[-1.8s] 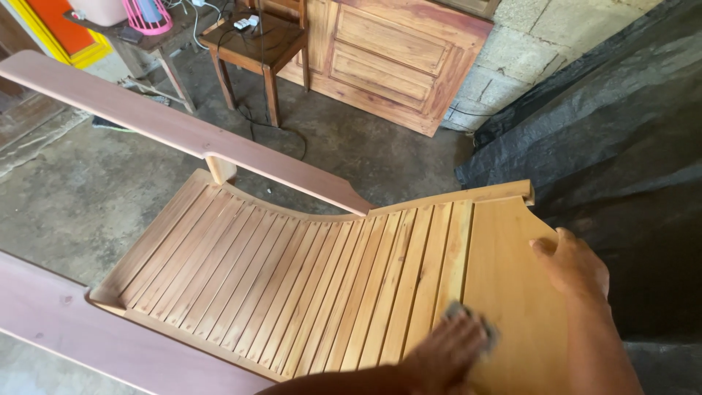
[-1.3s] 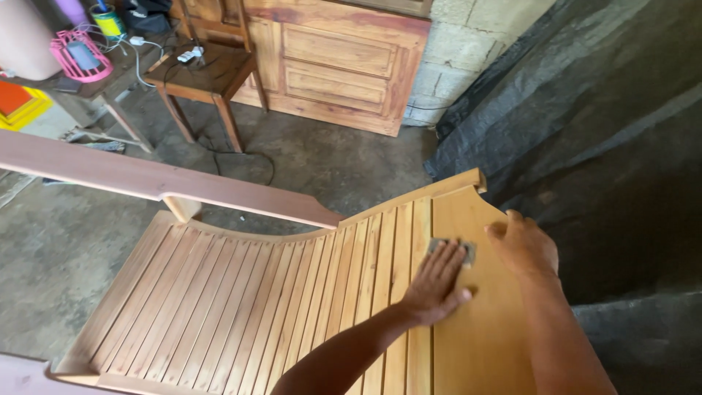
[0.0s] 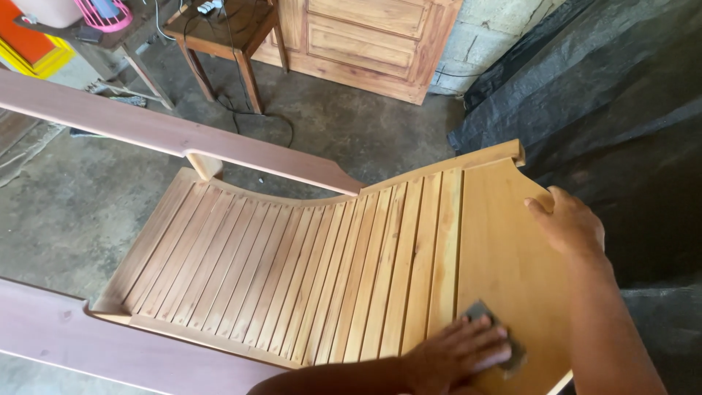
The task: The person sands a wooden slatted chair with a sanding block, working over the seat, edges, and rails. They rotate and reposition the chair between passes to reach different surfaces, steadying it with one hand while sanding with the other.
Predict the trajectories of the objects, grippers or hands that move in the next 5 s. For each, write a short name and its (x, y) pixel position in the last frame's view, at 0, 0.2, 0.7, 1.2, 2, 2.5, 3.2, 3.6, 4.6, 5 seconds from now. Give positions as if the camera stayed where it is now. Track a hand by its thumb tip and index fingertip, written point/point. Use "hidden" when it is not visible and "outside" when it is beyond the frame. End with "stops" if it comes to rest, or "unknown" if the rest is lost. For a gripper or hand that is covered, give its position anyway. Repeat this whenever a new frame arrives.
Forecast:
gray sandpaper piece: (495, 335) (461, 253) (472, 353) outside (681, 344) outside (637, 264) (549, 166) (634, 234) (621, 226)
left hand: (484, 394)/(501, 344) (482, 302)/(477, 255) outside/(484, 364) outside outside/(669, 331) outside (640, 341)/(652, 265) (566, 198)/(554, 160) (614, 303)/(644, 253) (627, 282)/(627, 216)
right hand: (531, 200)/(556, 188) (541, 217)/(560, 190) (591, 286)/(599, 263) (616, 354)/(581, 326) outside outside outside outside unknown

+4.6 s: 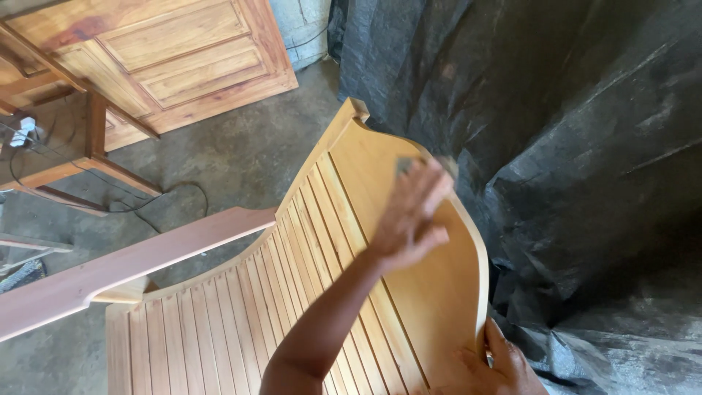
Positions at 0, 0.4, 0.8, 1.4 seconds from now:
gray sandpaper piece: (426, 171) (413, 171) (348, 160) (400, 234)
left hand: (445, 235)/(441, 182) (441, 214)/(415, 158) (386, 167)/(357, 141) (427, 291)/(416, 240)

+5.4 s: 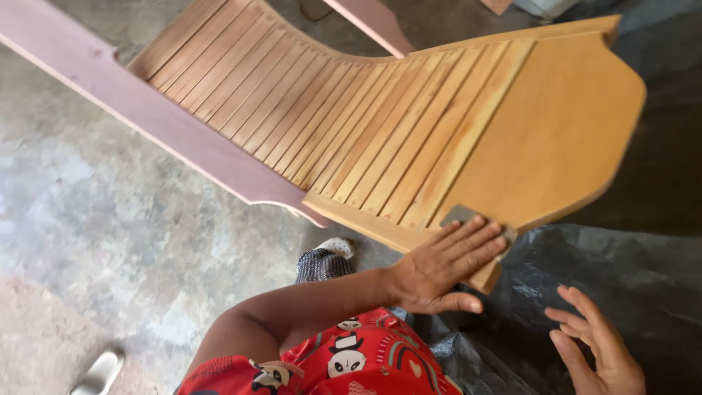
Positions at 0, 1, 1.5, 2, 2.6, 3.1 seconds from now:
gray sandpaper piece: (477, 229) (363, 183) (371, 172) (441, 123) (468, 184) (522, 123)
left hand: (479, 298)/(495, 227) (384, 208)/(383, 175) (398, 198)/(400, 170) (456, 159)/(460, 125) (432, 235)/(478, 199) (515, 175)/(541, 131)

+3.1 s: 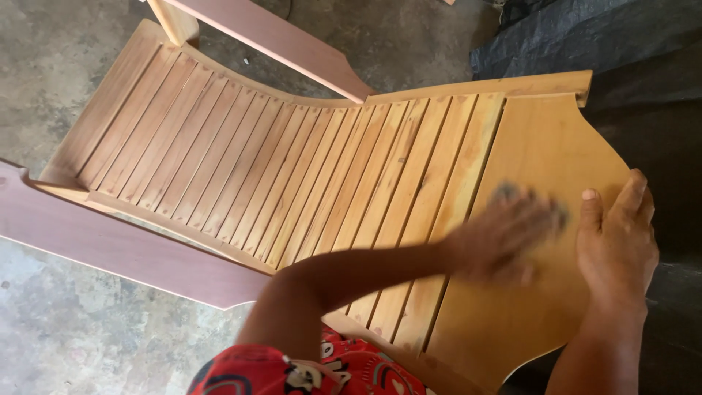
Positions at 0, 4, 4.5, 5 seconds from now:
gray sandpaper piece: (531, 208) (416, 285) (422, 258) (503, 217)
left hand: (533, 273)/(556, 219) (391, 344)/(425, 306) (414, 315)/(438, 273) (503, 274)/(522, 231)

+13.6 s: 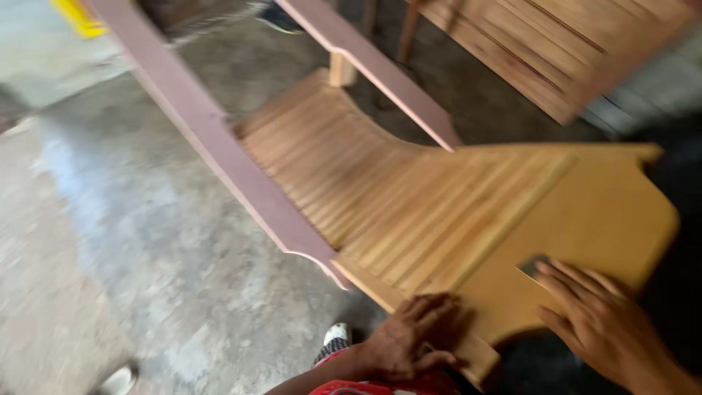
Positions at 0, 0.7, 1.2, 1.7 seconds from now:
gray sandpaper piece: (537, 269) (616, 216) (671, 171) (662, 163)
left hand: (455, 370)/(461, 311) (484, 347)/(471, 310) (470, 336)/(461, 308) (455, 334)/(448, 310)
right hand: (542, 310)/(550, 270) (641, 237)/(621, 217) outside/(666, 189) outside/(656, 163)

